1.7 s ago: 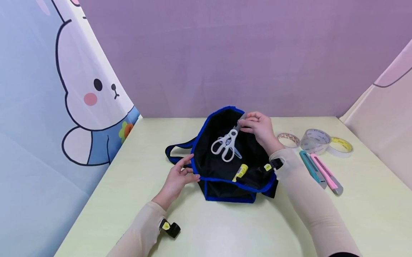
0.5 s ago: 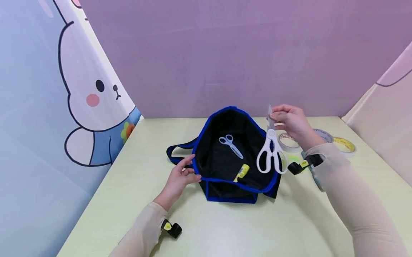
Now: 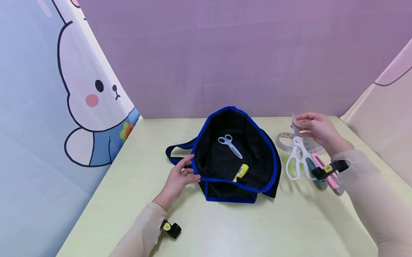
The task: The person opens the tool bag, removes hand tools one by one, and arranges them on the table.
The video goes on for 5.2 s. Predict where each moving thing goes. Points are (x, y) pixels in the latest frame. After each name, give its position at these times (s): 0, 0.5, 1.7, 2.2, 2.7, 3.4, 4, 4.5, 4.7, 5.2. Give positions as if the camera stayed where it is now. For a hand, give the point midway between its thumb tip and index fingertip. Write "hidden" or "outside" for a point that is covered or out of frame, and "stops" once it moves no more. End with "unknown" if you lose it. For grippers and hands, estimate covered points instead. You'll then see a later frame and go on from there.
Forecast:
large white scissors: (298, 146) hidden hidden (348, 179) stops

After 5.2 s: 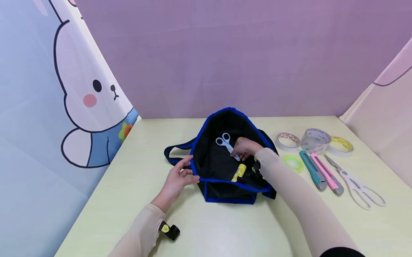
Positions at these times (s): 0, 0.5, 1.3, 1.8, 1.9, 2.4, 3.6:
light blue scissors: (229, 146) (226, 148) (228, 141) (232, 136) (233, 137) (241, 137) (291, 146)
right hand: (233, 155) (232, 155) (232, 137) (233, 126) (234, 126) (240, 125) (288, 132)

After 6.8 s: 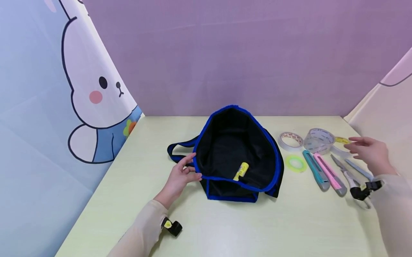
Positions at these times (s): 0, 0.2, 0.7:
right hand: (345, 142) (329, 134) (286, 129)

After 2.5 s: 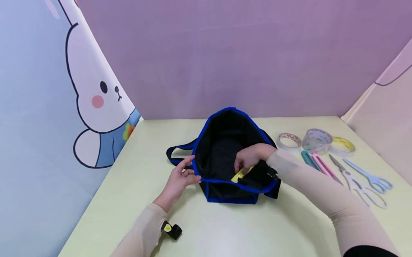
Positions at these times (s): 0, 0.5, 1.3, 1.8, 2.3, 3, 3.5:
yellow glue stick: (241, 173) (240, 164) (240, 142) (260, 137) (282, 141) (296, 168) (297, 179)
right hand: (239, 175) (236, 165) (239, 140) (260, 136) (281, 141) (296, 169) (296, 179)

